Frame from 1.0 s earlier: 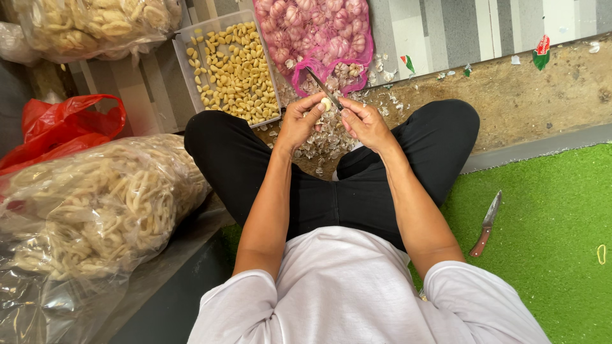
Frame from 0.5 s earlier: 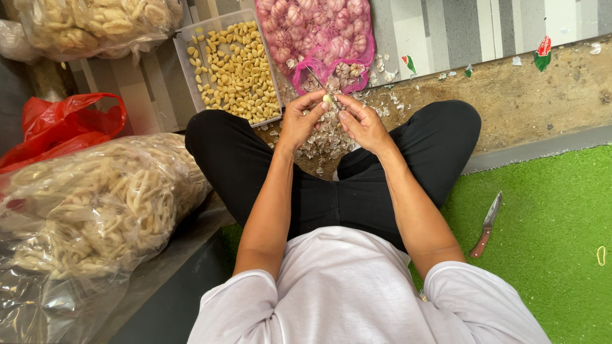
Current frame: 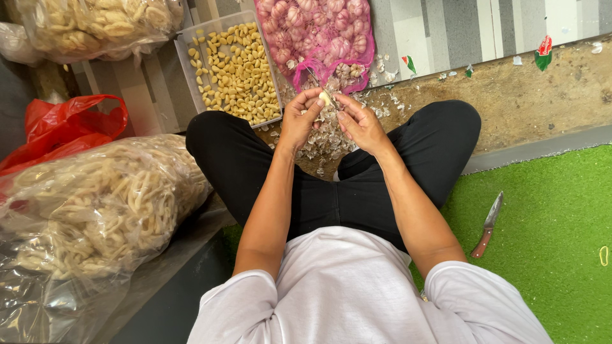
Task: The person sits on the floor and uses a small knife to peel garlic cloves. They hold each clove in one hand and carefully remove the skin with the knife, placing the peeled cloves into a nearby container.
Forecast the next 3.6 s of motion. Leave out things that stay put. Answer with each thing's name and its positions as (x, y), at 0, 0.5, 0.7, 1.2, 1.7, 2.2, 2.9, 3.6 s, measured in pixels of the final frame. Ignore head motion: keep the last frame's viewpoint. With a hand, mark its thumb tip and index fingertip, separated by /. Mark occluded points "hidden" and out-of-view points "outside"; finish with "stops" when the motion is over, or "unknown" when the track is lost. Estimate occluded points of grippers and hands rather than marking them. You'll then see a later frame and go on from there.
whitish garlic clove: hidden hidden hidden hidden hidden hidden (299, 95) (328, 100)
left hand: (321, 101)/(323, 90) (321, 100)/(321, 90) (321, 101)/(323, 90) (324, 103)/(325, 92) (325, 104)/(324, 94) (321, 101)/(322, 88) (303, 95)/(302, 82) (327, 104)/(334, 90)
right hand: (339, 116)/(334, 96) (338, 117)/(334, 96) (339, 113)/(335, 95) (340, 112)/(336, 93) (338, 116)/(334, 98) (342, 111)/(338, 94) (346, 111)/(347, 116) (343, 112)/(337, 96)

